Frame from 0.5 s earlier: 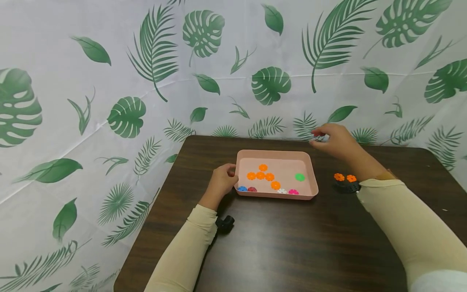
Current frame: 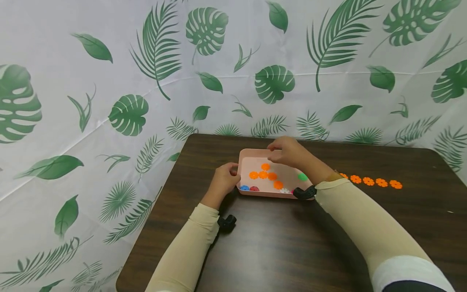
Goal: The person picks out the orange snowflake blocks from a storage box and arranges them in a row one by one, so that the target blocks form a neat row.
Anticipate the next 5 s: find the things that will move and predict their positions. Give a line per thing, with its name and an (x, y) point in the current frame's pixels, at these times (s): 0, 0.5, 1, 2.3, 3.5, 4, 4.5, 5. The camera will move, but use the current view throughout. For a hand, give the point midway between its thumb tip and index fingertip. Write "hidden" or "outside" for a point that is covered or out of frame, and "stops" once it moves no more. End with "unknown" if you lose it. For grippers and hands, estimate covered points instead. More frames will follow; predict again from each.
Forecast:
orange snowflake block: (254, 175) (254, 175) (253, 175) (317, 142) hidden hidden (411, 187) (411, 187)
right hand: (270, 155) (255, 171) (255, 177) (318, 145) unknown

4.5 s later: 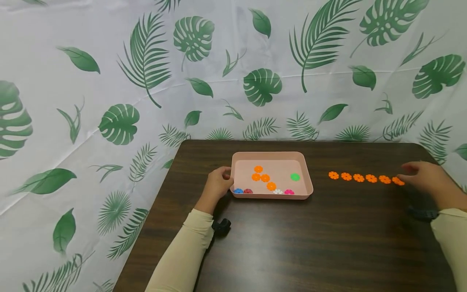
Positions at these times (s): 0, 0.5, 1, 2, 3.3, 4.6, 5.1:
orange snowflake block: (256, 177) (256, 177) (256, 177) (256, 175) (255, 170) (411, 161) (414, 178)
right hand: (405, 173) (376, 146) (320, 135) (258, 174) (258, 171) (415, 164) (421, 181)

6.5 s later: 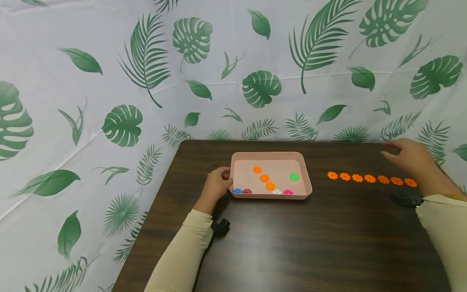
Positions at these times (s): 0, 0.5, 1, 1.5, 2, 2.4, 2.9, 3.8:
orange snowflake block: (258, 170) (258, 170) (258, 170) (257, 170) (259, 170) (265, 162) (330, 153) (338, 184)
right hand: (384, 150) (323, 137) (272, 156) (260, 171) (261, 173) (268, 163) (330, 155) (341, 186)

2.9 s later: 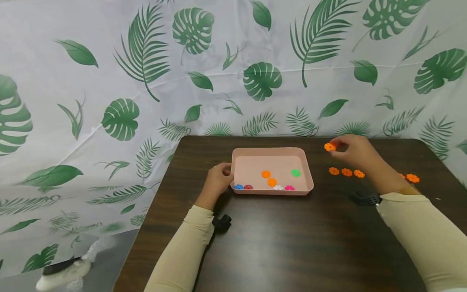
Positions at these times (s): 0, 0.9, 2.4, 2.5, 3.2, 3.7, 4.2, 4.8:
orange snowflake block: (330, 147) (338, 179) stops
orange snowflake block: (266, 174) (266, 174) (264, 172) (265, 173) (264, 171) (289, 149) (348, 161) (347, 178)
right hand: (331, 150) (341, 181) (265, 174) (264, 175) (267, 172) (292, 152) (349, 162) (350, 180)

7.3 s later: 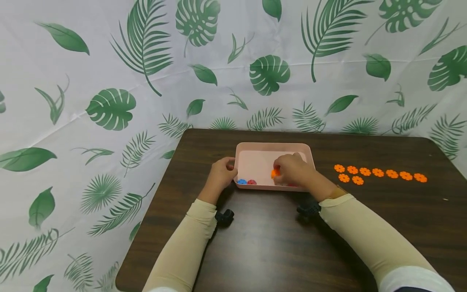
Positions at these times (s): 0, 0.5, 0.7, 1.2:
orange snowflake block: (276, 173) (319, 155) (350, 159) (372, 180)
right hand: (278, 175) (321, 158) (350, 161) (374, 181)

